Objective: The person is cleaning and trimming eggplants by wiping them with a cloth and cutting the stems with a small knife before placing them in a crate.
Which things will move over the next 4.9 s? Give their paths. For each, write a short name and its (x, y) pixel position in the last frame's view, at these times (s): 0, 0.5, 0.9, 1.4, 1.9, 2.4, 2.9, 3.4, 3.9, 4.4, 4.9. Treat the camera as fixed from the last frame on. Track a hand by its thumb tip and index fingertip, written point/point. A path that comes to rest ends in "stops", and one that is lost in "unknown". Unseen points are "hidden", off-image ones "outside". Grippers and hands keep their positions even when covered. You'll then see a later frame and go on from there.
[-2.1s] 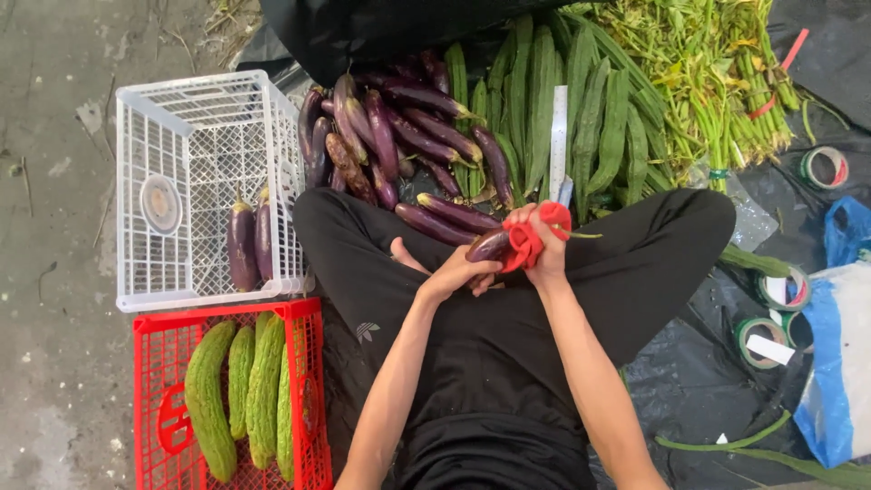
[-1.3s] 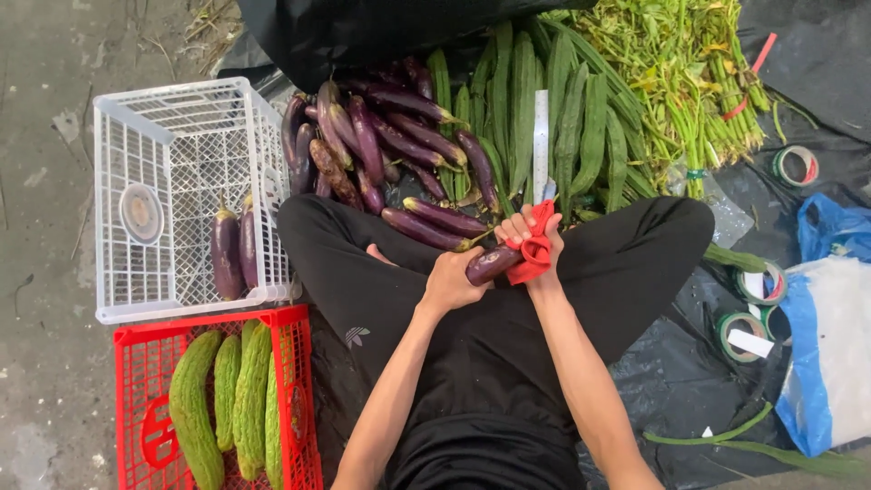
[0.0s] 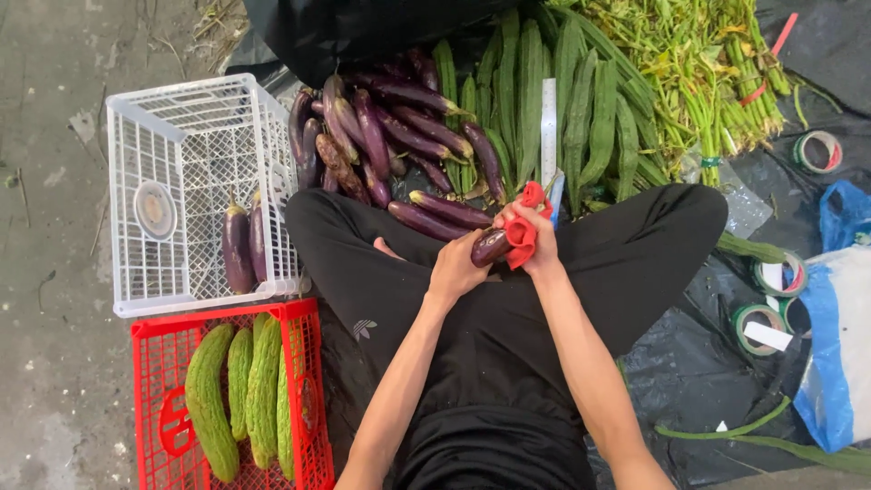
purple eggplant with a long stem: (495, 244) (488, 254) (479, 239) (483, 238) (485, 229) (478, 230) (477, 227) (472, 224) (412, 198) (489, 242) (480, 218)
red cloth: (524, 226) (531, 241) (507, 217) (509, 219) (520, 221) (510, 223) (505, 231) (503, 229) (500, 215) (509, 245) (497, 220)
left hand: (490, 262)/(485, 243) (486, 279)/(484, 268) (485, 262)/(477, 237) (489, 260)/(480, 242) (487, 246)/(471, 232) (480, 235)/(480, 231) (474, 231)/(475, 228) (474, 235)/(463, 220) (407, 207)/(418, 212) (491, 256)/(486, 259) (477, 238)/(473, 233)
right hand: (519, 201)/(521, 203) (524, 212)/(521, 213) (531, 191)/(513, 201) (536, 191)/(516, 209) (525, 202)/(514, 195) (496, 210)/(509, 212) (476, 223)/(500, 216) (479, 213)/(514, 219) (488, 208)/(509, 187) (496, 232)/(511, 231) (501, 206)/(535, 170)

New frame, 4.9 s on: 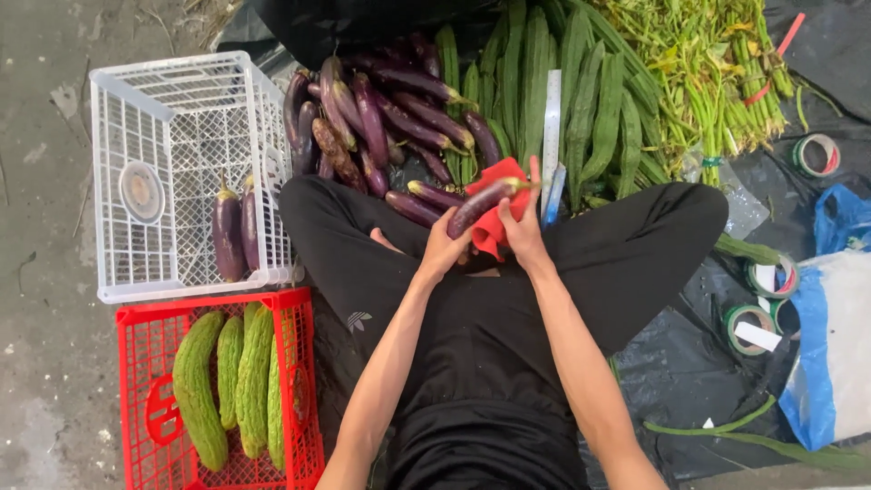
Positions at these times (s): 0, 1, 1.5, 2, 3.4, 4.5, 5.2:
purple eggplant with a long stem: (479, 206) (480, 211) (476, 232) (489, 248) (470, 205) (469, 230) (475, 237)
red cloth: (497, 208) (524, 203) (499, 213) (527, 250) (561, 193) (508, 210) (509, 204)
left hand: (476, 226)/(472, 221) (483, 230)/(471, 217) (485, 248)/(480, 215) (487, 264)/(485, 235) (472, 224)/(458, 206) (470, 223)/(472, 239) (485, 228)/(483, 243)
right hand: (502, 194)/(538, 158) (511, 212)/(538, 176) (488, 210)/(485, 193) (500, 208)/(525, 249) (617, 166)/(573, 176) (497, 196)/(508, 185) (497, 191)/(514, 170)

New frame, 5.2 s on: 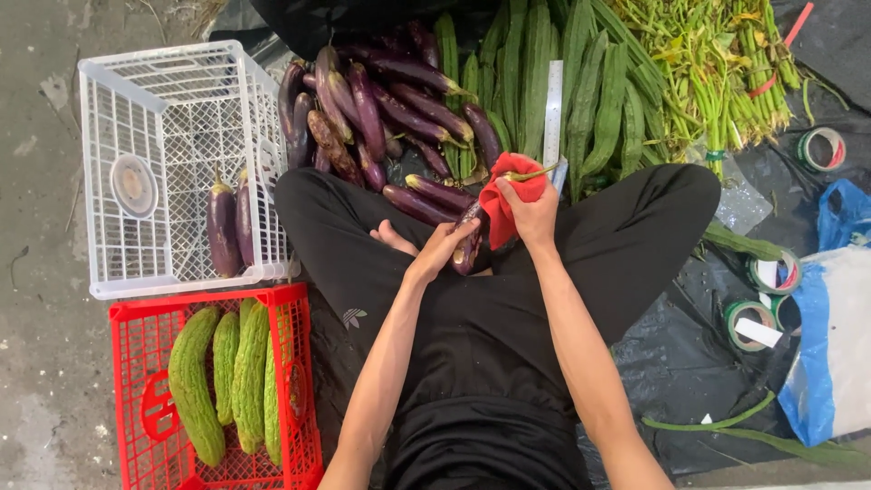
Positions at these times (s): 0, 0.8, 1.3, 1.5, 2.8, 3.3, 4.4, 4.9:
purple eggplant with a long stem: (472, 229) (476, 228) (479, 203) (467, 200) (227, 167) (218, 199) (193, 222) (193, 222)
red cloth: (508, 195) (502, 203) (523, 206) (513, 216) (499, 217) (492, 220) (532, 196) (539, 196)
purple eggplant with a curved stem: (419, 206) (419, 206) (419, 206) (419, 206) (419, 206) (419, 206) (416, 201) (413, 156)
left hand: (482, 219)/(480, 235) (490, 221)/(489, 218) (444, 234)/(465, 191) (454, 222)/(453, 195) (261, 188)/(229, 161) (227, 218)/(211, 218) (474, 238)/(472, 220) (403, 149)/(394, 154)
right hand: (495, 182)/(512, 160) (494, 181)/(509, 163) (532, 172)/(536, 173) (507, 175)/(515, 182) (494, 199)/(499, 192) (478, 205)/(488, 197) (542, 168)/(546, 169) (550, 170)/(550, 172)

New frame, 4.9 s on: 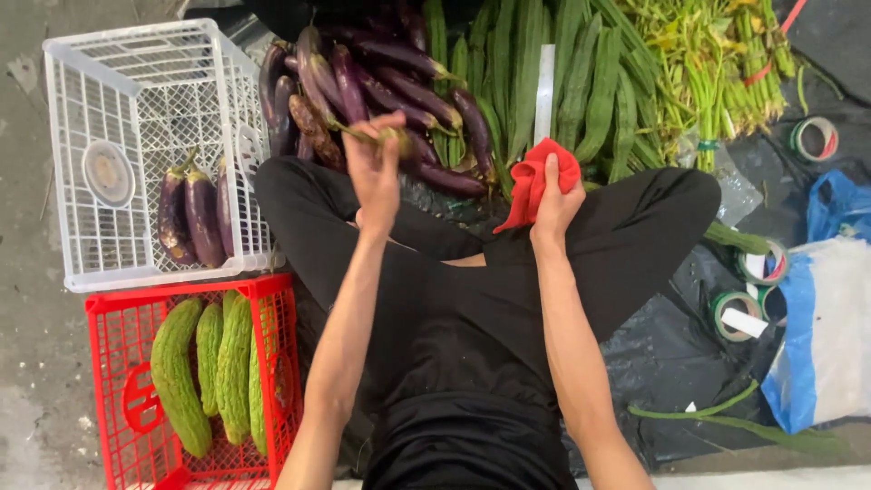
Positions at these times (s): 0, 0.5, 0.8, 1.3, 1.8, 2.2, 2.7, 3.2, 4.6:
red cloth: (536, 182) (523, 188) (513, 189) (484, 207) (473, 232) (474, 218) stops
purple eggplant with a curved stem: (406, 143) (443, 151) (444, 155) (444, 150) (439, 203) (446, 203) (429, 194) (431, 191) (436, 192)
left hand: (394, 134)/(383, 140) (450, 193)/(447, 189) (433, 196)/(440, 187) (454, 220)/(461, 215) (453, 207)/(454, 206) (450, 188)/(462, 199) (397, 183)/(441, 176) (449, 184)/(420, 161) (459, 183)/(447, 160)
right hand: (549, 155)/(548, 156) (527, 156)/(532, 157) (517, 156)/(523, 157) (473, 196)/(478, 176) (459, 224)/(464, 218) (474, 189)/(477, 181) (500, 198)/(514, 176) (500, 186)/(514, 173) (511, 180)/(523, 150)

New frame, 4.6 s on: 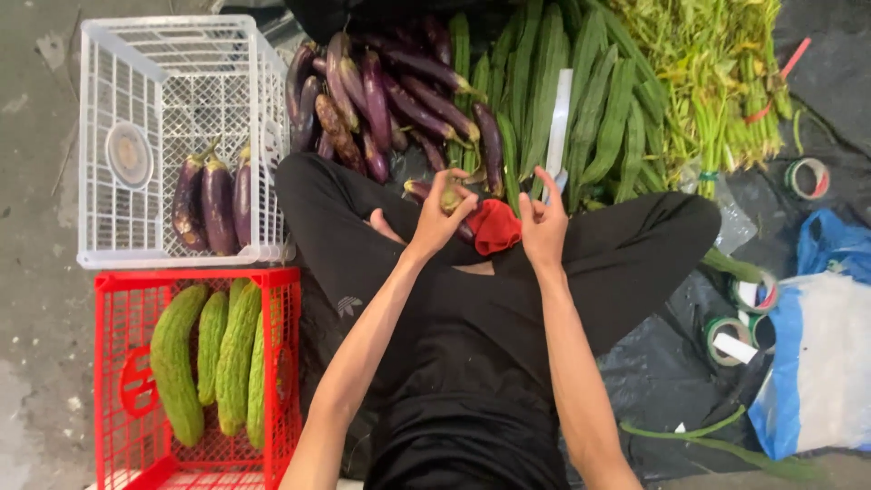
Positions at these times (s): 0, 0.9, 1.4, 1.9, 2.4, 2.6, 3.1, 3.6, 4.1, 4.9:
red cloth: (495, 226) (495, 226) (488, 220) (513, 193) (467, 215) (473, 217) (484, 234) (476, 229) (560, 272) (550, 274)
purple eggplant with a curved stem: (455, 207) (450, 202) (450, 206) (451, 211) (450, 221) hidden hidden hidden (448, 251) (430, 277)
left hand: (475, 199)/(465, 177) (457, 194)/(465, 145) (458, 191)/(464, 161) (466, 209)/(459, 164) (468, 230)/(462, 223) (476, 234)/(473, 223) (479, 243)/(469, 219) (482, 243)/(477, 205) (471, 252)/(465, 181) (393, 269)/(440, 189)
right hand: (526, 199)/(538, 170) (526, 191)/(541, 149) (479, 229)/(489, 196) (533, 207)/(529, 182) (449, 240)/(449, 205) (469, 226)/(460, 212) (487, 219)/(487, 225) (486, 213)/(482, 201) (561, 247)/(621, 212) (547, 243)/(609, 197)

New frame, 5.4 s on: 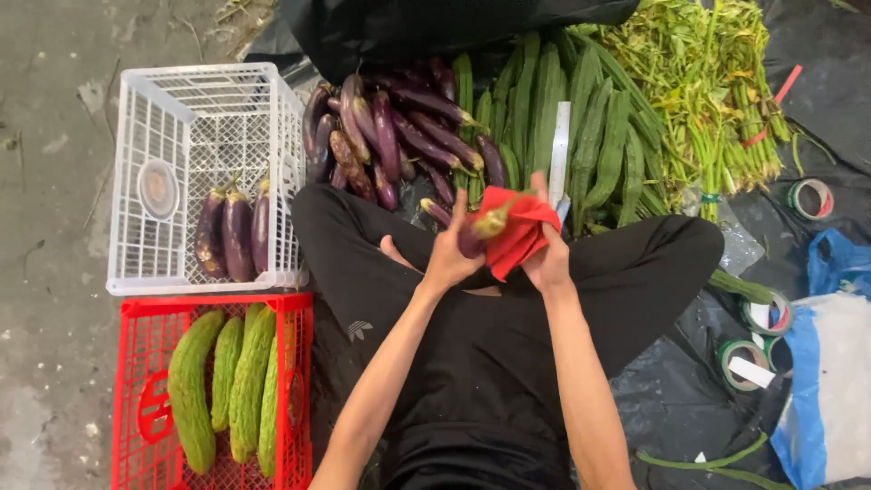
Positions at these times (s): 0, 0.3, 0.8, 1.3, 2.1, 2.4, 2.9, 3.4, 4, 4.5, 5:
red cloth: (519, 233) (515, 246) (520, 245) (514, 240) (526, 226) (494, 241) (501, 248) stops
purple eggplant with a curved stem: (479, 231) (495, 246) (499, 246) (494, 244) (457, 223) (456, 218) (466, 219) (472, 227) (473, 229) (471, 226) (480, 213)
small blue knife: (562, 212) (562, 212) (562, 212) (562, 212) (562, 212) (562, 212) (568, 208) (559, 213) (544, 199) (529, 192) (540, 203)
left hand: (485, 254)/(464, 187) (492, 269)/(487, 204) (496, 273)/(492, 214) (501, 267)/(494, 234) (469, 217)/(466, 216) (481, 229)/(445, 203) (484, 235)/(470, 208) (472, 227)/(474, 207) (474, 234)/(472, 210) (478, 234)/(472, 211) (493, 218)/(485, 191)
right hand: (545, 204)/(528, 183) (521, 236)/(519, 230) (526, 221)/(525, 217) (515, 230)/(513, 226) (533, 222)/(560, 194) (488, 280)/(483, 255) (553, 248)/(570, 206) (549, 240)/(574, 211) (541, 215)/(536, 201) (544, 216)/(536, 191) (536, 224)/(541, 208)

